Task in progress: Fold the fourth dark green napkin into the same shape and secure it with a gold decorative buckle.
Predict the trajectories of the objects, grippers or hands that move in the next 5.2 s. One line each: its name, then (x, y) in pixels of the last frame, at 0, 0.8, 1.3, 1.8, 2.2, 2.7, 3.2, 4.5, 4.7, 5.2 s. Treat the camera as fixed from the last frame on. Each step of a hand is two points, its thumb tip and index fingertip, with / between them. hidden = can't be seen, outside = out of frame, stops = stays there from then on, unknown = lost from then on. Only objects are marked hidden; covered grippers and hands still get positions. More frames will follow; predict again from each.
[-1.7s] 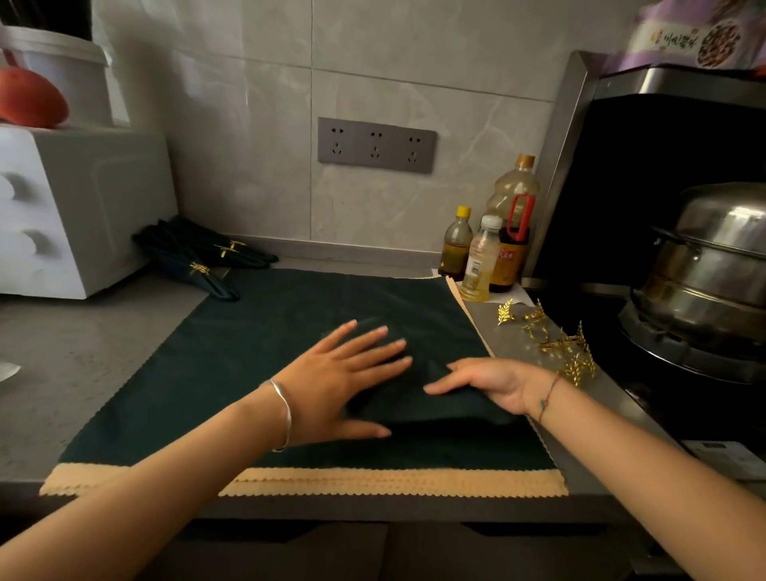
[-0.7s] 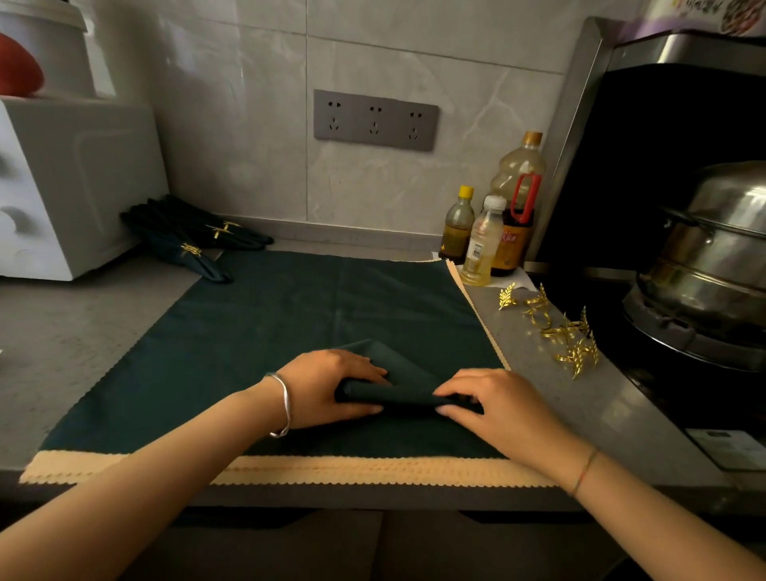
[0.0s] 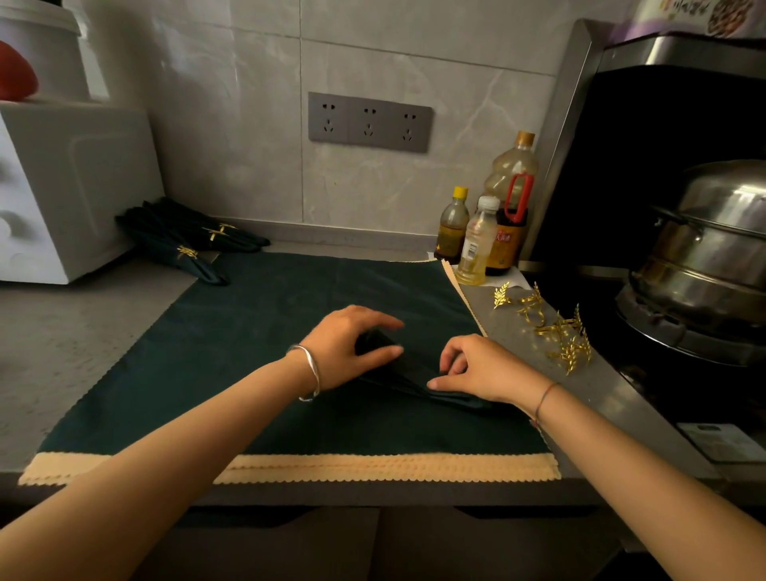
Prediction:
dark green napkin: (407, 369) (451, 356) (422, 344) (408, 350) (399, 359) (391, 350) (377, 346) (285, 223) (288, 234) (292, 235)
gold leaf napkin buckle: (572, 353) (573, 354) (523, 361) (445, 355) (433, 368) (409, 352) (410, 353) (306, 226) (309, 237) (308, 238)
left hand: (398, 351)/(403, 320) (448, 361)/(458, 337) (424, 345)/(432, 322) (418, 355)/(423, 336) (434, 382)/(439, 348) (392, 356)/(396, 334) (374, 351)/(374, 330) (247, 242)/(198, 204) (248, 235)/(198, 201) (258, 266)/(248, 246)
right hand: (423, 384)/(437, 369) (563, 350)/(576, 345) (510, 375)/(510, 367) (445, 382)/(443, 346) (445, 369)/(439, 356) (449, 364)/(443, 356) (405, 373)/(402, 337) (303, 236)/(308, 226) (304, 245)/(310, 237) (286, 277)/(291, 262)

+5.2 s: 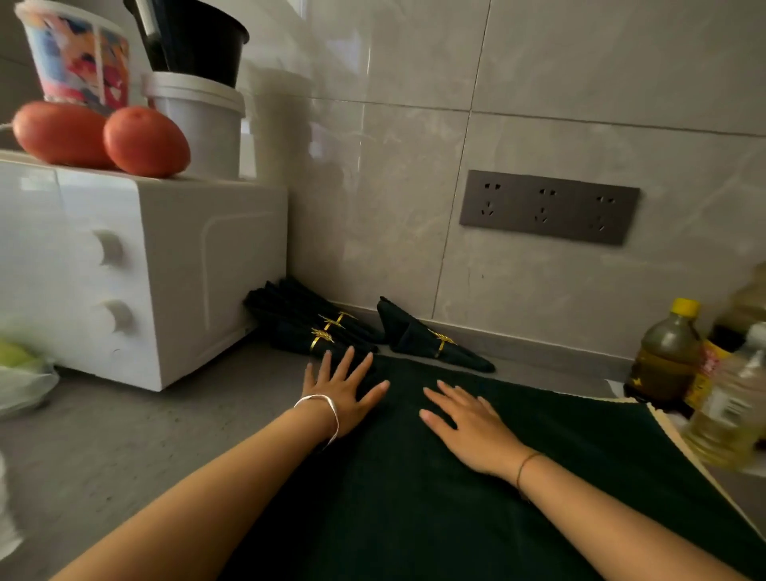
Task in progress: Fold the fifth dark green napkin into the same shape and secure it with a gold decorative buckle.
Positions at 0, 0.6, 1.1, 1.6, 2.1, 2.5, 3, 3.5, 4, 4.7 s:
dark green napkin: (431, 461) (452, 500) outside outside outside outside outside outside outside outside
left hand: (382, 385)/(370, 351) (384, 388)/(373, 363) outside unknown
right hand: (420, 409)/(423, 381) (453, 476)/(446, 424) outside unknown

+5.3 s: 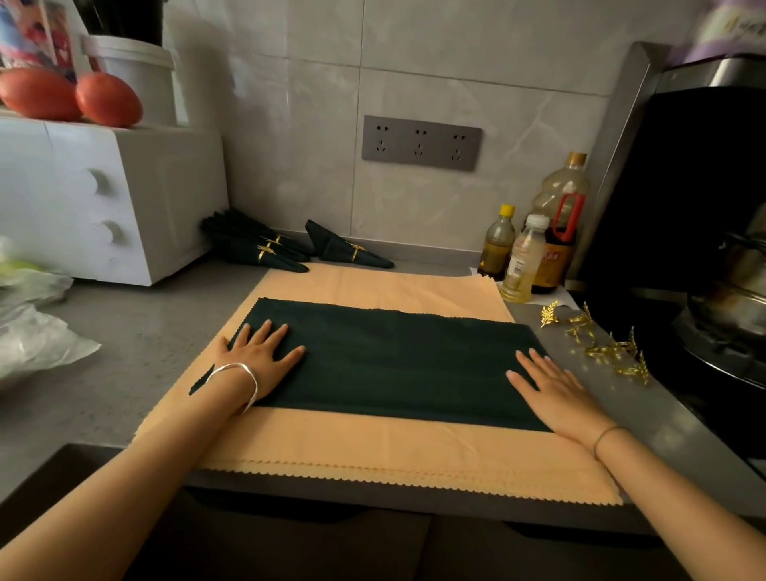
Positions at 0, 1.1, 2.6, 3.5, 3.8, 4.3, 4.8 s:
dark green napkin: (389, 363) (391, 366) (402, 364) (405, 374) (402, 366) stops
left hand: (302, 347)/(286, 319) (302, 341)/(266, 305) (324, 341)/(323, 323) (327, 351)/(317, 324) (324, 351)/(327, 327) (375, 349)/(355, 323) (377, 349)/(357, 322)
right hand: (511, 372)/(518, 349) (283, 306)/(292, 290) (385, 378)/(376, 390) (365, 334)/(366, 314) (393, 308)/(393, 295) (419, 326)/(438, 312) (489, 331)/(502, 318)

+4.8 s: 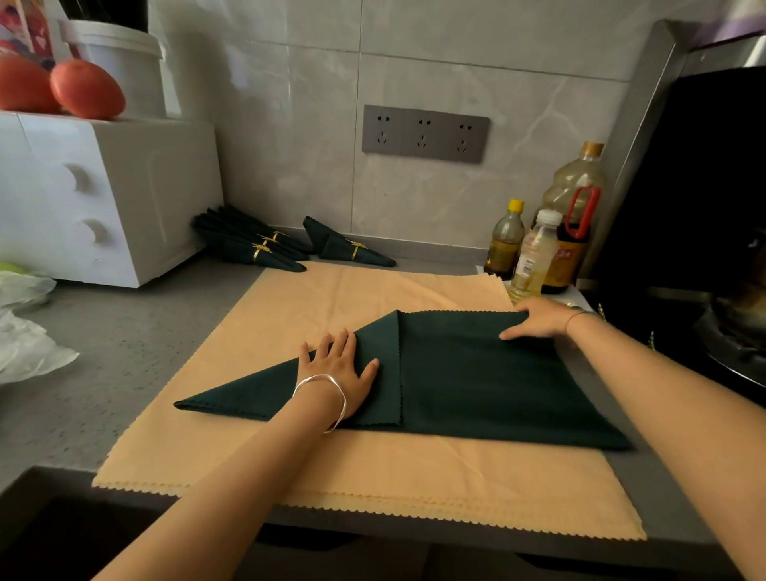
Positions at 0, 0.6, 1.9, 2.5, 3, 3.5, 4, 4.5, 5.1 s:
dark green napkin: (403, 374) (408, 378) (408, 377) (408, 377) (408, 377) (403, 378) (395, 372) (390, 368) (388, 368)
left hand: (375, 356)/(354, 327) (400, 369)/(399, 340) (411, 376)/(408, 344) (409, 377)/(408, 344) (421, 447)/(424, 393) (416, 474)/(427, 410) (417, 470)/(424, 419) (416, 443)/(428, 386) (433, 476)/(422, 401)
right hand: (496, 336)/(510, 321) (429, 400)/(411, 386) (421, 347)/(416, 326) (566, 432)/(538, 382) (474, 437)/(449, 404) (537, 426)/(495, 411) (464, 298)/(461, 286) (418, 325)/(425, 316) (433, 340)/(420, 328)

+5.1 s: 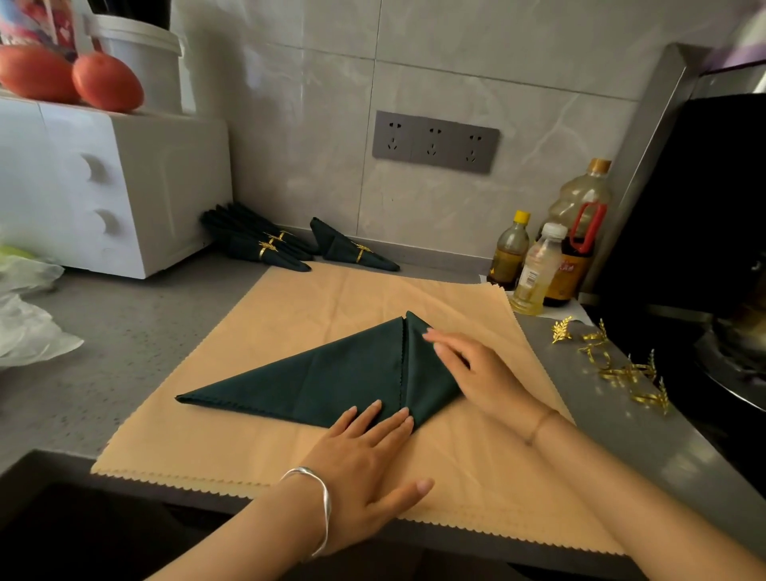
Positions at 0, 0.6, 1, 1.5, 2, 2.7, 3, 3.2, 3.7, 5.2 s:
dark green napkin: (389, 371) (390, 374) (390, 374) (376, 371) (409, 411) (422, 392) (424, 381) (433, 382) (431, 396) (429, 392)
left hand: (430, 480)/(421, 406) (433, 493)/(423, 405) (392, 454)/(402, 385) (379, 429)/(388, 392) (310, 428)/(361, 414) (346, 398)/(359, 395) (368, 375)/(359, 380) (375, 366)/(367, 365) (394, 341)/(391, 341) (422, 396)/(421, 356)
right hand: (435, 345)/(422, 333) (475, 397)/(460, 366) (426, 416)/(411, 382) (387, 440)/(378, 436) (487, 457)/(467, 449) (475, 449)/(483, 456) (471, 432)/(481, 414) (474, 369)/(474, 355) (481, 385)/(488, 369) (440, 392)/(428, 359)

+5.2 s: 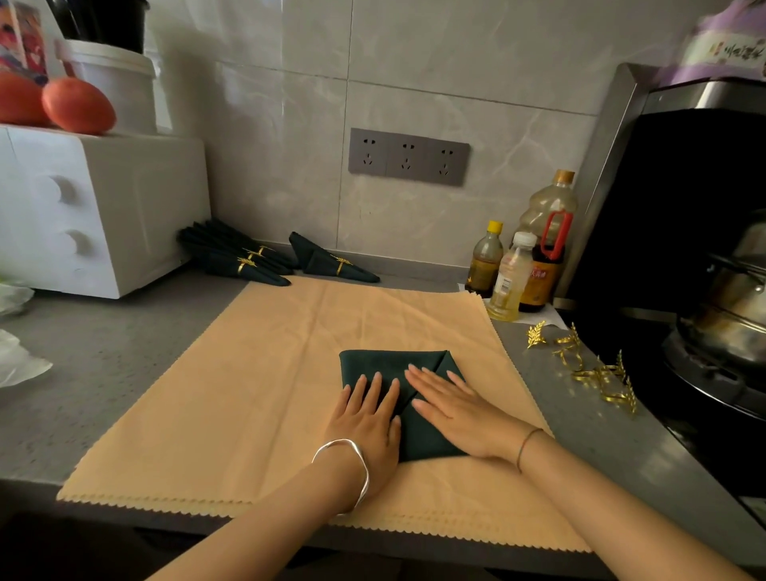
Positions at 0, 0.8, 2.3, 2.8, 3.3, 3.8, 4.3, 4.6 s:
dark green napkin: (405, 401) (418, 402) (401, 393) (437, 410) (454, 422) (453, 422) (462, 421) (453, 420)
left hand: (397, 405)/(396, 366) (403, 410)/(412, 377) (379, 356)/(378, 344) (394, 382)/(375, 357) (436, 387)/(443, 365) (433, 398)/(440, 368) (439, 409)/(445, 363) (428, 485)/(431, 402)
right hand: (416, 400)/(405, 369) (458, 448)/(439, 409) (441, 391)/(462, 382) (446, 367)/(467, 360) (448, 369)/(462, 364) (486, 417)/(465, 396) (503, 464)/(488, 427) (494, 470)/(489, 437)

